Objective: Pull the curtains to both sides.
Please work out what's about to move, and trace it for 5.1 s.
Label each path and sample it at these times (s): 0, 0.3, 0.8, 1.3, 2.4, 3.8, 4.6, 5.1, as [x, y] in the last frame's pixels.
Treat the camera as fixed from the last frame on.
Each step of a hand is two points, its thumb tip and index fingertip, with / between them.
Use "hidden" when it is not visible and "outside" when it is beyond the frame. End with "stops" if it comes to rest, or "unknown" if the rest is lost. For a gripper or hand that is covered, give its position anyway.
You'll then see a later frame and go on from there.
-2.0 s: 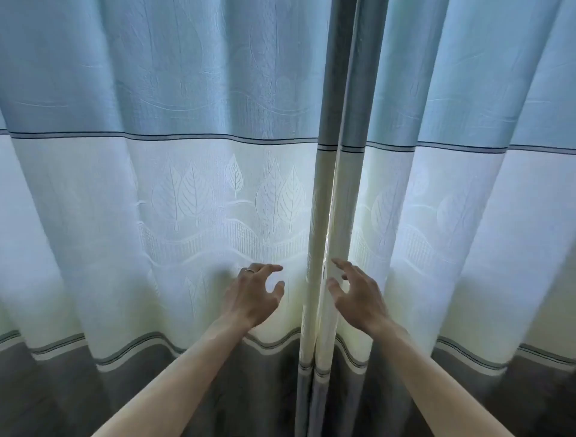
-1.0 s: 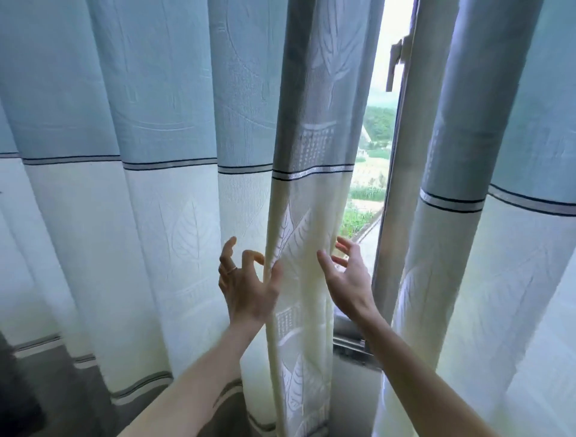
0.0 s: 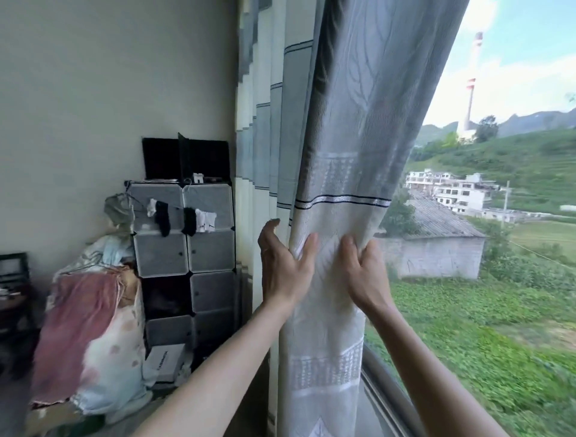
blue and cream striped curtain: [324, 207] [304, 193] [282, 182] [272, 177] [253, 172] [251, 173] [248, 176] [252, 178]
left hand: [314, 234]/[283, 220] [284, 213]/[251, 204] [259, 196]/[245, 195] [257, 186]/[247, 187] [241, 177]/[238, 180] [242, 174]/[240, 177] [242, 176]/[239, 177] [243, 182]/[238, 182]
right hand: [347, 236]/[347, 246] [315, 217]/[319, 218] [284, 200]/[287, 198] [275, 188]/[279, 187] [253, 179]/[256, 179] [252, 173]/[255, 173] [249, 175]/[250, 176] [250, 181]/[254, 183]

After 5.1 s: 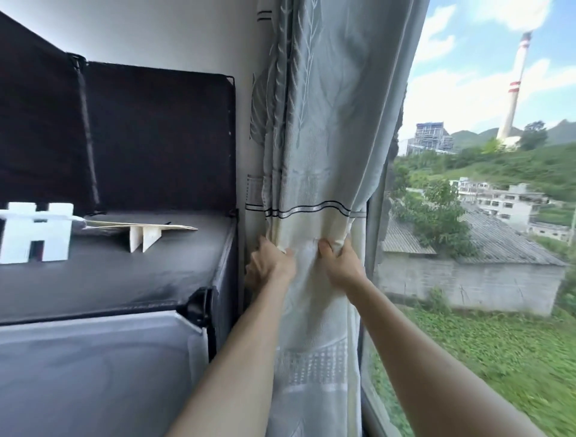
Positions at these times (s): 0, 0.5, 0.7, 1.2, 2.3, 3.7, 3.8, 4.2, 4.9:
blue and cream striped curtain: [313, 212] [369, 206] [449, 132] [492, 45] [309, 129] [295, 154] [298, 155] [310, 171] [315, 221]
left hand: [290, 245]/[270, 244] [326, 249]/[283, 222] [363, 194]/[283, 154] [377, 100]/outside [299, 133]/[292, 98] [279, 188]/[277, 130] [282, 190]/[280, 128] [291, 205]/[293, 146] [302, 280]/[296, 237]
right hand: [323, 239]/[333, 245] [373, 255]/[393, 246] [440, 226]/[465, 215] [461, 89]/outside [315, 121]/[334, 97] [293, 175]/[313, 141] [295, 182]/[316, 147] [315, 229]/[338, 186] [375, 321]/[373, 264]

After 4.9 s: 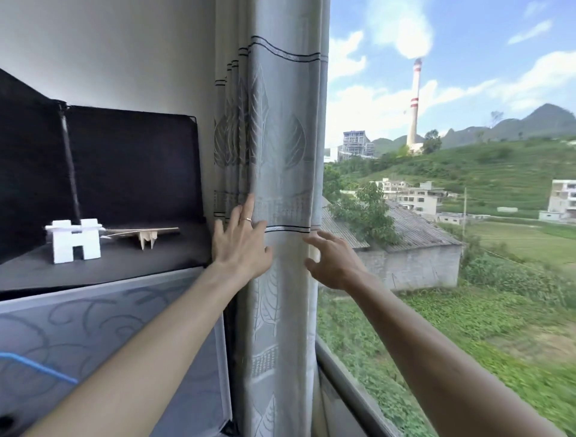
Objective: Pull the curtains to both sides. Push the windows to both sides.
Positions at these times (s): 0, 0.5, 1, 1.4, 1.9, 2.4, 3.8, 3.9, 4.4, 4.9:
left hand: [269, 244]/[263, 224] [374, 404]/[377, 383] unknown
right hand: [306, 259]/[304, 234] outside/[419, 390] unknown

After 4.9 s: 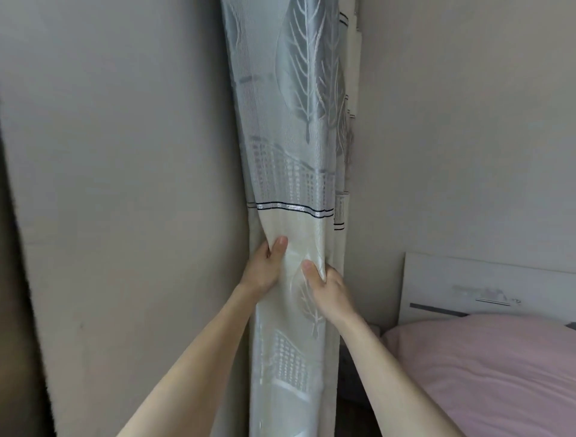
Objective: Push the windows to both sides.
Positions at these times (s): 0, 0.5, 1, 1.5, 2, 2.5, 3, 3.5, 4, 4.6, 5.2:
blue and cream striped curtain: [295, 216] [321, 214] [324, 215] [332, 250] [274, 350] outside hidden hidden hidden hidden hidden
left hand: [285, 236]/[288, 234] [306, 220]/[306, 221] [295, 232]/[294, 236] [260, 326]/[246, 310] outside unknown
right hand: [306, 261]/[303, 263] [324, 239]/[320, 239] [315, 245]/[309, 243] [314, 323]/[332, 306] outside unknown

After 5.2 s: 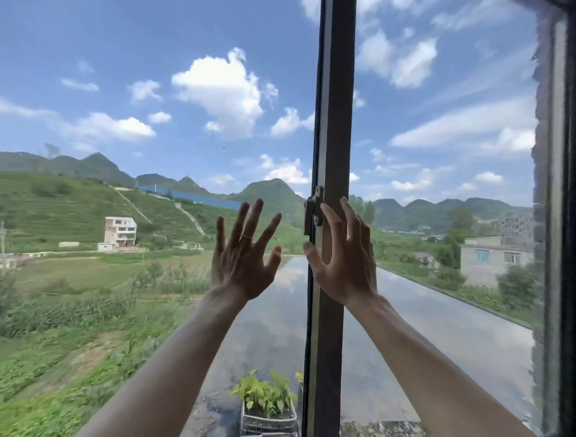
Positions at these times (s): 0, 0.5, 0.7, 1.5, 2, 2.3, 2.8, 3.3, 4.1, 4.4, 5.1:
dark-framed sliding window pane: [162, 207] [162, 207] [162, 207] [162, 207] [162, 207] [162, 207] [162, 207] [162, 207] [162, 207] [73, 298] [143, 291]
left hand: [277, 251]/[276, 212] [277, 247]/[277, 212] [276, 247]/[276, 213] [276, 248]/[275, 212] [276, 251]/[277, 211] [191, 325]/[203, 273] outside unknown
right hand: [307, 243]/[323, 206] [304, 231]/[313, 200] [307, 228]/[316, 200] [310, 182]/[312, 183] [310, 192]/[308, 174] [267, 292]/[266, 254] outside outside outside outside outside

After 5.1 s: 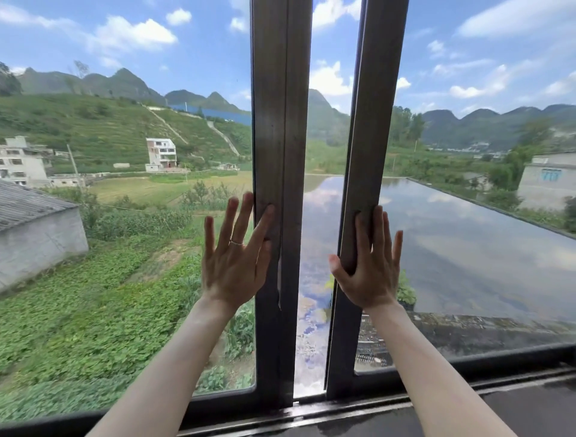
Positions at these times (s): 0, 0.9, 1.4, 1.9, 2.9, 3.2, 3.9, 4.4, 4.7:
dark-framed sliding window pane: [468, 189] [524, 184] [526, 221] [557, 223] outside outside outside outside outside
left hand: [264, 238]/[266, 205] [416, 236]/[423, 243] [415, 252]/[428, 268] [470, 246]/[480, 267] outside outside outside [505, 296]/[497, 292] [443, 317]/[428, 307]
right hand: [334, 253]/[361, 212] [414, 313]/[457, 268] [396, 326]/[443, 289] [448, 317]/[489, 289] [565, 301]/outside outside outside [564, 319]/[554, 299] [497, 319]/[477, 304]

